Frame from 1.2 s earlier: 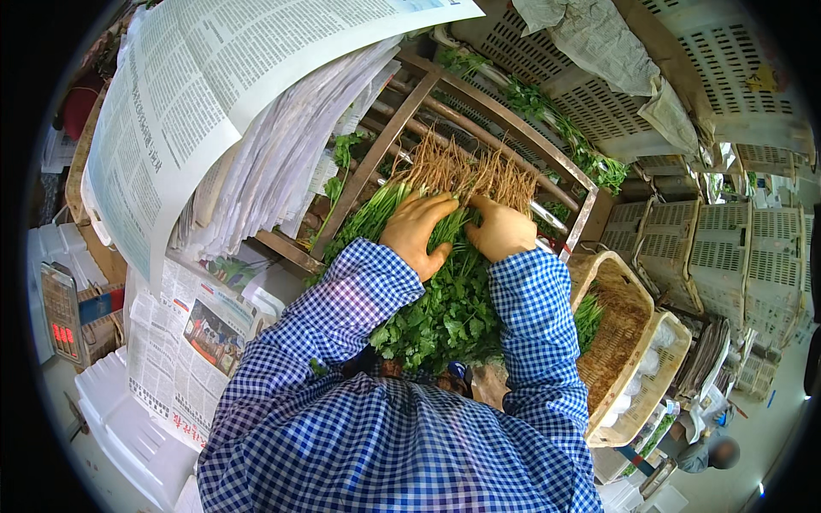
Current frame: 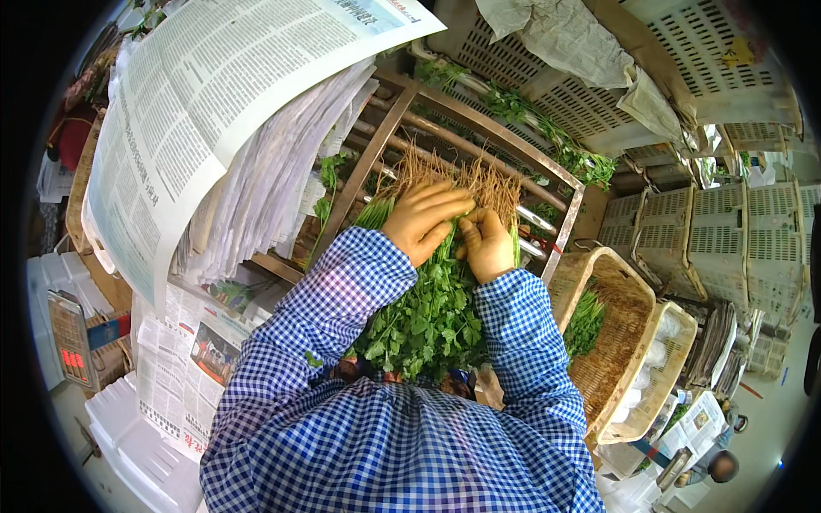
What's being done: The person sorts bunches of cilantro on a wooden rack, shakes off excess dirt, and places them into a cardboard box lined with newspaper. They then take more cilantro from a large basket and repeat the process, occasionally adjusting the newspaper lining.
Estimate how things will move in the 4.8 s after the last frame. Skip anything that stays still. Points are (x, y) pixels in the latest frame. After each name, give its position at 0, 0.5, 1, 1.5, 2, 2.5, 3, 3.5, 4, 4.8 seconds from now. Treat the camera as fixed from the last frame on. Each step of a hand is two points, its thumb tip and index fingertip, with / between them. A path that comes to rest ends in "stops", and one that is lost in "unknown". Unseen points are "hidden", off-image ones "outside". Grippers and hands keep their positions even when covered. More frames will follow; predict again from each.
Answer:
bunch of cilantro with roots: (434, 263) (437, 261) (440, 264) (447, 270) (449, 266) (447, 268) (463, 269) stops
left hand: (451, 227)/(468, 200) (437, 220)/(453, 208) (433, 215)/(450, 202) (454, 256)/(444, 250) (449, 248)/(439, 244) (449, 250)/(450, 229) (436, 235)/(428, 233) (434, 226)/(427, 228) (466, 256)/(458, 205) (432, 258)/(434, 208)
right hand: (462, 222)/(466, 223) (469, 285)/(469, 277) (472, 317)/(475, 304) (452, 352)/(450, 341) (542, 236)/(549, 227) (507, 255)/(506, 258) (510, 275)/(507, 275) (497, 265)/(497, 266) (464, 229)/(467, 225) (573, 166)/(564, 158)

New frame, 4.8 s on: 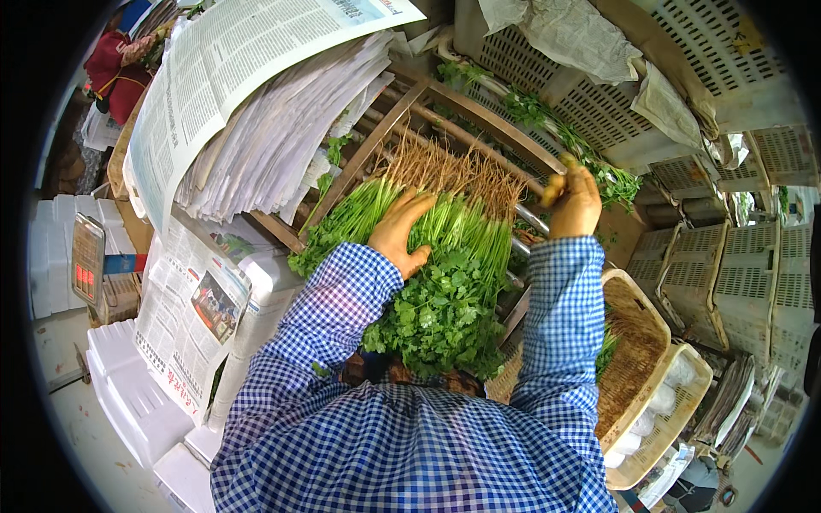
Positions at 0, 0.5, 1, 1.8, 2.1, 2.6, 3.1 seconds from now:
left hand: (422, 247)/(430, 197) (423, 248)/(430, 198) (423, 248)/(432, 199) (423, 244)/(422, 198) (459, 297)/(463, 261) (428, 283)/(435, 252) (446, 281)/(455, 243)
right hand: (574, 164)/(567, 158) (538, 174)/(532, 174) (451, 239)/(459, 213) (494, 254)/(519, 230) (470, 277)/(491, 255) (480, 254)/(505, 229) (490, 254)/(525, 221)

